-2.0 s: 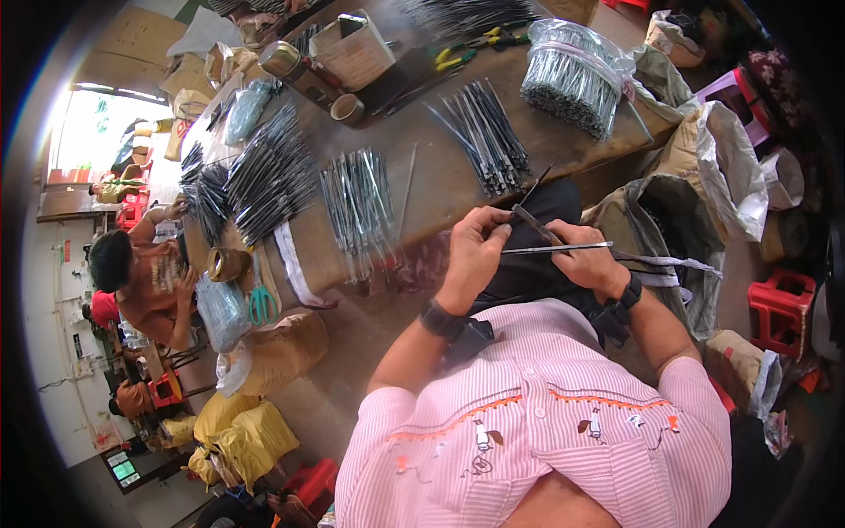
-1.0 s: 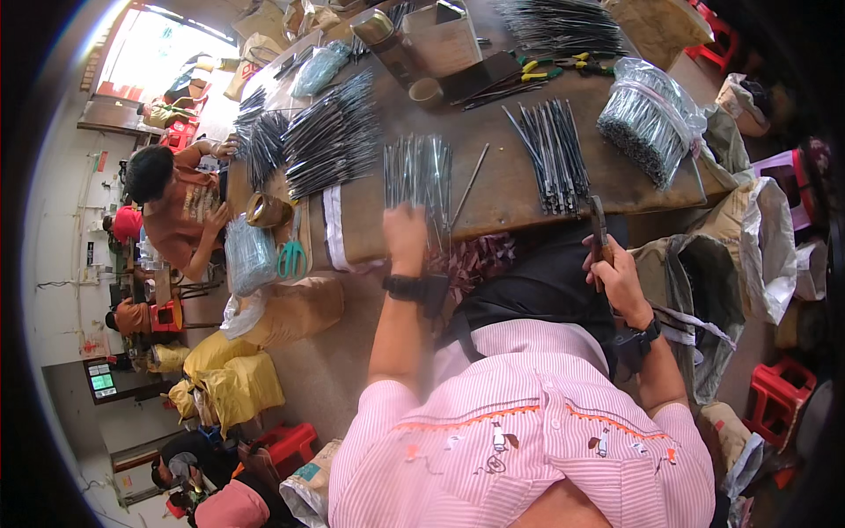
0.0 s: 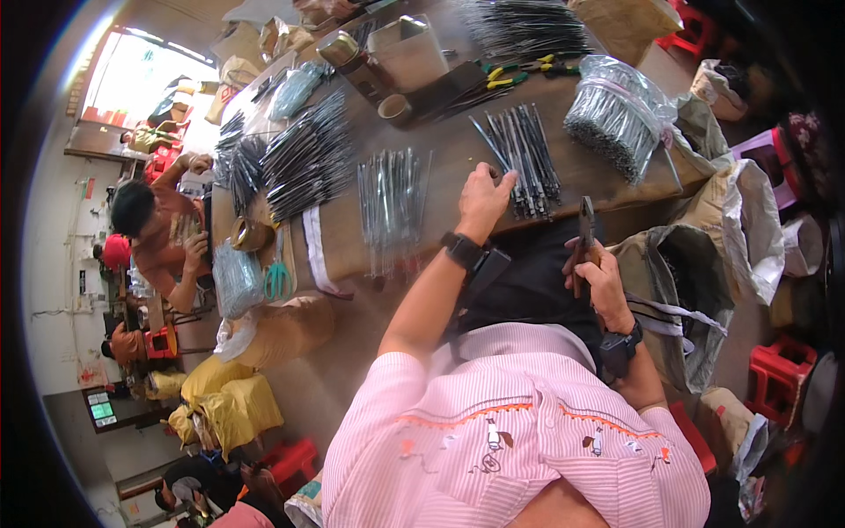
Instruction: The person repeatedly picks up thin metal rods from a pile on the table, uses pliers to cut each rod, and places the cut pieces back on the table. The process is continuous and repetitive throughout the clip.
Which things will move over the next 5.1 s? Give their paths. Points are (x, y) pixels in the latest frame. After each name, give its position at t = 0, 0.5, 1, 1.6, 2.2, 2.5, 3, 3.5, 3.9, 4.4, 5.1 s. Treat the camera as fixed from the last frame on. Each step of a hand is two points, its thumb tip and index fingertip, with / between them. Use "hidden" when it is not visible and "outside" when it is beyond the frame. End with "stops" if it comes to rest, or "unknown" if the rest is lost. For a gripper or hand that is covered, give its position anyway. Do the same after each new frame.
brown-handled pliers: (585, 235) (606, 245) (658, 214) (660, 167) (658, 157) (667, 178) (666, 195) (660, 205) (618, 227) (582, 236) (609, 236)
small bunch of metal rods: (491, 145) (476, 175) stops
flat metal rod: hidden hidden hidden (478, 184) (494, 191) (488, 193) (481, 193) (489, 186) (535, 216) (517, 212) (543, 217)
thin metal wire: hidden hidden hidden hidden hidden hidden (651, 171) (651, 176) (616, 212) (593, 220) (570, 255)
left hand: (511, 175)/(491, 175) (489, 193)/(478, 198) (474, 192)/(466, 195) (470, 191)/(469, 195) (494, 205)/(494, 206) (484, 209)/(483, 209) (468, 223)/(472, 221) (480, 240)/(487, 228) (542, 264)/(541, 252) (540, 257)/(537, 247) (552, 285)/(557, 269)
right hand: (582, 266)/(569, 247) (602, 264)/(589, 249) (665, 211)/(651, 198) (637, 170)/(642, 173) (635, 162)/(646, 162) (642, 174)/(647, 175) (650, 187)/(649, 188) (651, 193)/(647, 196) (594, 227)/(596, 220) (552, 248)/(554, 242) (583, 239)/(584, 230)

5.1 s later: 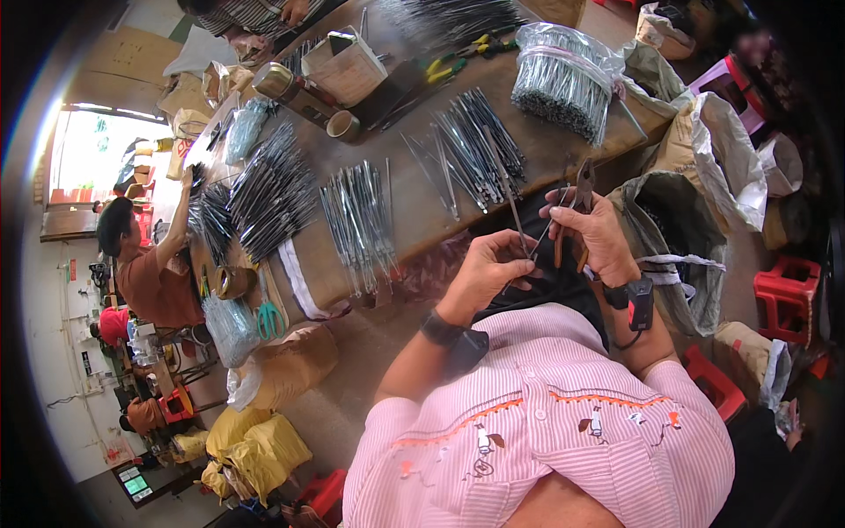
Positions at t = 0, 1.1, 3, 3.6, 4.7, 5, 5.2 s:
brown-handled pliers: (581, 201) (578, 191) (552, 234) (546, 230) (564, 203) (622, 156) (623, 122)
flat metal rod: (510, 198) (514, 221) (576, 269) (529, 205) hidden hidden hidden
thin metal wire: (545, 230) (547, 215) (547, 207) (523, 202) hidden hidden hidden
left hand: (534, 263)/(536, 246) (529, 247)/(527, 240) (519, 238)/(520, 227) (504, 241)/(496, 226) (441, 201)/(434, 196) (433, 207)/(440, 198) (434, 218)/(441, 199)
right hand: (555, 211)/(554, 201) (561, 191)/(555, 184) (568, 263)/(548, 226) (558, 250)/(550, 237) (567, 237)/(556, 227) (623, 167)/(609, 156) (609, 134)/(605, 128)

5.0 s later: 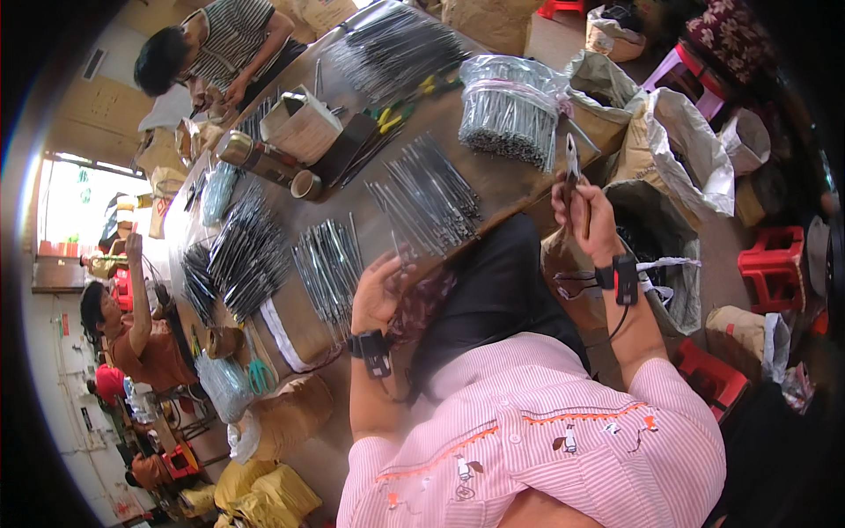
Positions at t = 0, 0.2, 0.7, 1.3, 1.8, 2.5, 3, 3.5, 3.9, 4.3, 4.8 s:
brown-handled pliers: (573, 178) (572, 142) (579, 154) (556, 170) (560, 171) (514, 221) (509, 226) (504, 227) (493, 234) (519, 217) (513, 221)
flat metal rod: (393, 235) (390, 236) (384, 259) (409, 243) (427, 255) (440, 259) (424, 259) (445, 243) (433, 287) (474, 265) (462, 250)
thin metal wire: hidden hidden hidden (539, 179) (545, 191) (493, 237) (480, 246) (476, 274) (477, 260) (495, 248) (490, 256)
left hand: (396, 258)/(403, 247) (396, 270)/(402, 249) (391, 293)/(395, 270) (424, 287)/(426, 273) (440, 290)/(442, 281) (463, 291)/(458, 283) (460, 290)/(453, 278) (475, 303)/(474, 285) (464, 277)/(464, 280) (481, 287)/(477, 277) (479, 288)/(484, 260)
right hand: (576, 189)/(560, 180) (559, 158)/(555, 152) (556, 159)/(555, 159) (539, 171)/(538, 173) (542, 181)/(543, 182) (489, 243)/(493, 235) (480, 245)/(481, 229) (480, 246)/(477, 236) (474, 253)/(474, 243) (496, 225)/(493, 220) (495, 225)/(492, 226)

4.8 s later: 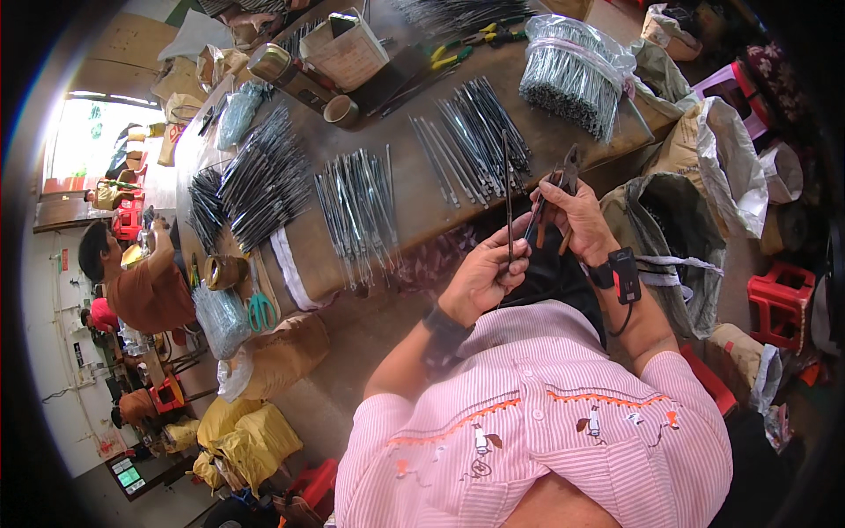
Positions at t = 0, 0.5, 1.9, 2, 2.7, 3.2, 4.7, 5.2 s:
brown-handled pliers: (566, 183) (570, 182) (568, 225) (566, 223) (556, 225) (535, 207) (630, 110) (635, 143)
flat metal rod: (508, 202) (512, 206) (582, 263) (582, 262) (559, 232) (378, 187) hidden hidden
thin metal wire: (536, 214) (541, 212) (553, 197) (550, 199) (543, 192) hidden hidden hidden
left hand: (521, 245)/(528, 217) (523, 244)/(533, 223) (522, 233)/(528, 219) (523, 233)/(528, 219) (523, 232)/(522, 218) (382, 220)/(378, 216) (431, 193)/(435, 191) (424, 204)/(431, 197)
right hand: (547, 183)/(543, 184) (552, 182)/(546, 181) (569, 258)/(548, 218) (570, 256)/(550, 212) (568, 244)/(563, 234) (543, 232)/(529, 218) (619, 118)/(628, 114) (623, 132)/(616, 133)

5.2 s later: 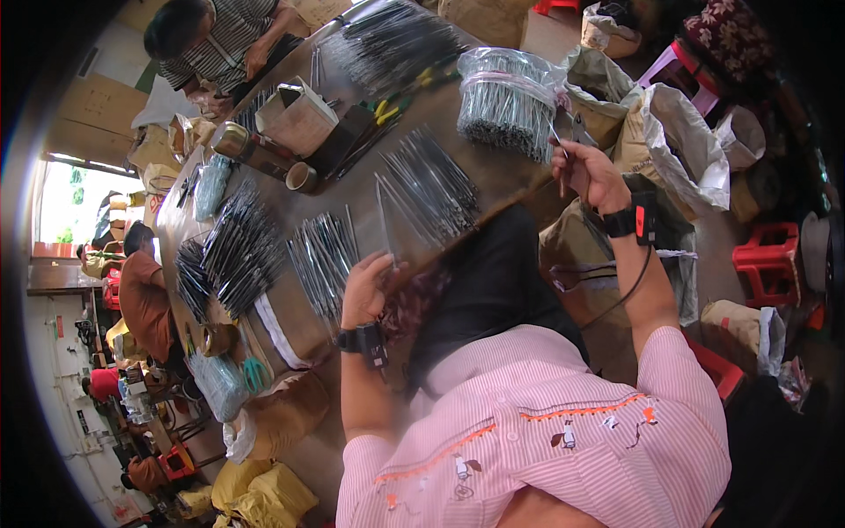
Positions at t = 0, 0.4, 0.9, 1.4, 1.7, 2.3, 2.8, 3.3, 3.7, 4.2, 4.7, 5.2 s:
brown-handled pliers: (576, 156) (563, 170) (517, 204) (493, 233) (528, 195) (506, 214) (515, 221) (511, 251) (501, 253) (500, 255) (484, 243) (500, 232)
flat metal rod: (384, 224) (390, 224) (420, 233) (416, 226) (425, 238) (452, 219) (479, 246) (524, 274) (518, 264) (511, 255) (392, 259) hidden
thin metal wire: (558, 143) (544, 161) (501, 205) (497, 213) (486, 224) (484, 244) (485, 243) (489, 224) (480, 224) (475, 227) hidden hidden
left hand: (386, 256)/(393, 248) (399, 256)/(402, 250) (443, 269)/(439, 257) (461, 270)/(459, 265) (461, 275)/(455, 258) (470, 270)/(479, 265) (468, 264)/(465, 261) (464, 267)/(467, 253) (460, 262)/(461, 251) (462, 264)/(459, 250) (393, 270)/(388, 261) (382, 269)/(365, 262)
right hand: (562, 147)/(556, 150) (545, 169)/(542, 169) (495, 216)/(496, 204) (469, 257)/(473, 247) (495, 206)/(494, 191) (484, 234)/(483, 227) (503, 222)/(494, 233) (519, 294)/(495, 271) (523, 277)/(493, 244) (518, 271)/(508, 259) (500, 265)/(482, 248) (511, 260)/(490, 242)

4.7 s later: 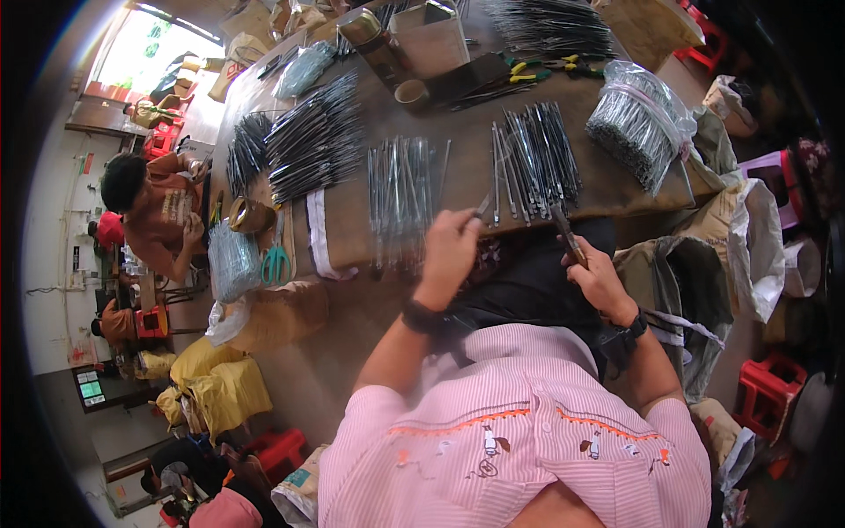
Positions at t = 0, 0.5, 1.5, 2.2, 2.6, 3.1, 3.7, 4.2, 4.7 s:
brown-handled pliers: (568, 238) (588, 236) (679, 162) (685, 170) (675, 187) (621, 218) (588, 233) (601, 225) (589, 227)
flat metal rod: hidden hidden (503, 177) (491, 185) (498, 191) (515, 217) (517, 201) (537, 218) (516, 259)
thin metal wire: hidden hidden hidden hidden (671, 164) (608, 203) (598, 219) (564, 247) (564, 244)
left hand: (475, 222)/(472, 211) (460, 216)/(445, 202) (496, 207)/(498, 201) (481, 224)/(485, 214) (486, 234)/(491, 222) (506, 246)/(511, 235) (541, 257)/(539, 247) (542, 281)/(549, 262) (537, 241)/(544, 257)
right hand: (573, 266)/(563, 242) (586, 265)/(574, 240) (659, 166)/(668, 169) (662, 174)/(667, 175) (675, 167)/(668, 166) (596, 224)/(596, 217) (561, 240)/(565, 230) (576, 232)/(574, 223) (565, 239)/(565, 232)

